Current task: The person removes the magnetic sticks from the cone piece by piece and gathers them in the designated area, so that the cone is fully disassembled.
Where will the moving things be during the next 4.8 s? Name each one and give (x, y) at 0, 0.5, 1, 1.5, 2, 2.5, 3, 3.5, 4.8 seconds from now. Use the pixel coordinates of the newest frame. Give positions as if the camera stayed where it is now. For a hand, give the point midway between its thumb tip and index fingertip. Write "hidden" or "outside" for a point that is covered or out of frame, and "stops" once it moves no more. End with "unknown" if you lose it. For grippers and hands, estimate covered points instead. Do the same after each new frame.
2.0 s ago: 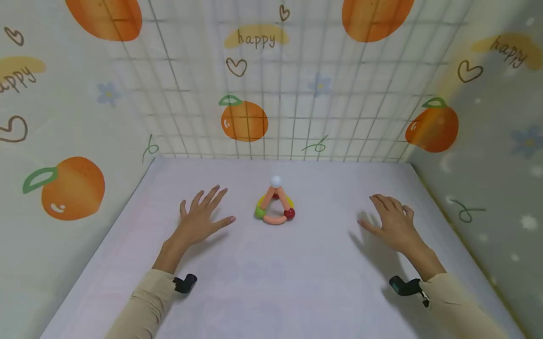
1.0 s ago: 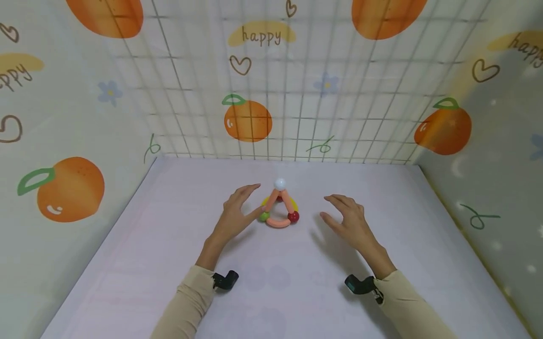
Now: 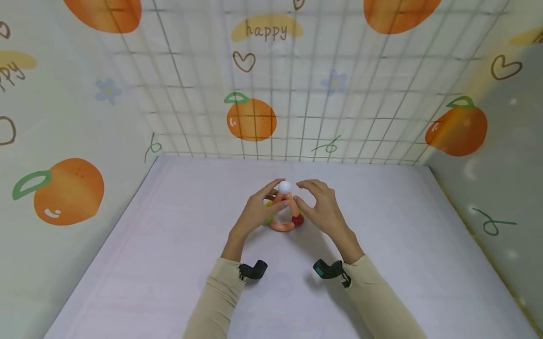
white magnetic ball: (284, 187) (285, 187) (285, 187) (295, 179) (316, 179) (324, 189) (320, 199) (318, 201) hidden
right hand: (293, 192) (283, 189) (281, 189) (292, 181) (314, 180) (322, 189) (318, 198) (316, 201) (290, 197)

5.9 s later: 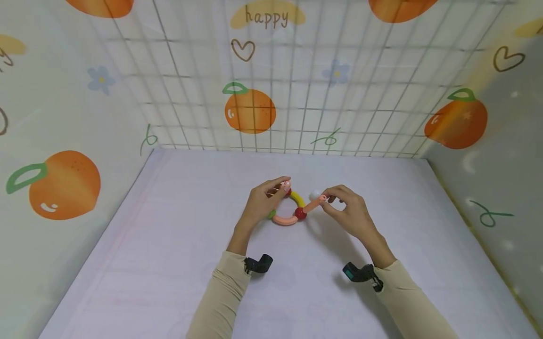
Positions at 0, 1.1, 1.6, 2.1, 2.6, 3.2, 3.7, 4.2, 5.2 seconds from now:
straight pink magnetic stick: (315, 204) (321, 213) (320, 216) hidden hidden hidden hidden hidden hidden
straight pink magnetic stick: hidden hidden hidden hidden (273, 192) (255, 196) (245, 201) (246, 206) (248, 199)
left hand: (287, 183) (286, 183) (286, 181) (284, 187) (270, 186) (247, 189) (235, 199) (234, 206) (275, 187)
right hand: (319, 200) (332, 213) (328, 216) (298, 210) (296, 212) (295, 212) (295, 212) (295, 212) (291, 189)

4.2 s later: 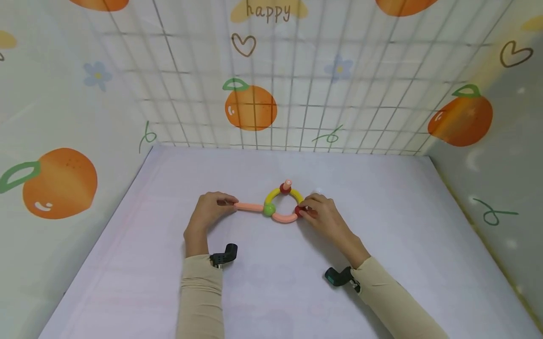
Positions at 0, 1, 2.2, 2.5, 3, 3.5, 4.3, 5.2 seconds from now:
straight pink magnetic stick: (287, 185) (287, 185) (290, 186) (302, 169) (320, 189) (322, 198) stops
left hand: (235, 205) (276, 185) (286, 187) (285, 187) (285, 187) (285, 187) (285, 187) (301, 210)
right hand: (296, 211) (293, 188) (291, 187) (307, 168) (324, 187) (328, 196) (335, 202) (329, 212)

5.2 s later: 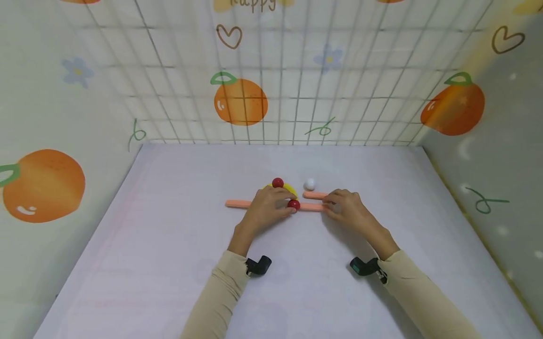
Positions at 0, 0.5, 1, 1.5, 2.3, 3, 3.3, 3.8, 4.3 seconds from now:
straight pink magnetic stick: (240, 203) (240, 203) (240, 203) (240, 203) (240, 203) (240, 203) (240, 203) (248, 205) (248, 212)
left hand: (294, 206) (294, 205) (291, 202) (291, 201) (290, 201) (290, 201) (286, 198) (257, 195) (260, 202)
right hand: (322, 207) (323, 215) (329, 218) (330, 205) (328, 203) (328, 202) (327, 201) (326, 205) (317, 210)

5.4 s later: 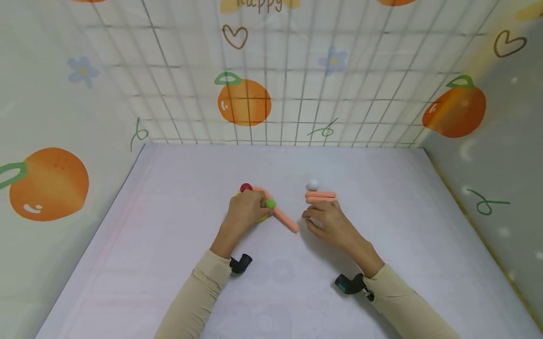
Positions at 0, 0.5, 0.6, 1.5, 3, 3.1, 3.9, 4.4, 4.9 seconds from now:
straight pink magnetic stick: (286, 219) (286, 218) (286, 218) (283, 218) (321, 205) stops
left hand: (265, 210) (271, 204) (270, 204) (270, 202) (270, 201) (270, 201) (271, 201) (271, 201) (256, 195)
right hand: (304, 220) (295, 218) (293, 220) (291, 221) (330, 209) (330, 208) (331, 208) (330, 206) (319, 211)

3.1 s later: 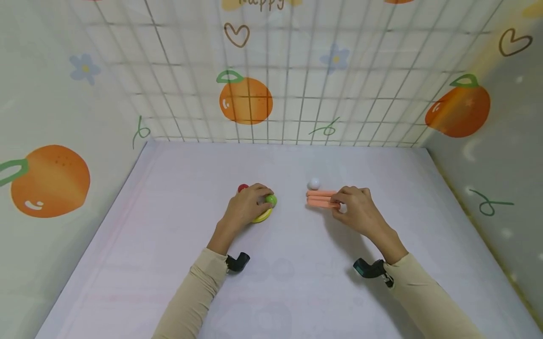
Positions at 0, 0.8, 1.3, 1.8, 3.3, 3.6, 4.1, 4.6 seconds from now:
green magnetic ball: (271, 201) (271, 201) (272, 200) (274, 202) (273, 201) (274, 201) (283, 194) (309, 185)
left hand: (271, 200) (272, 200) (272, 200) (257, 194) (245, 215) stops
right hand: (331, 207) (332, 207) (331, 206) (320, 210) (270, 201) (271, 203) (280, 196) (307, 187)

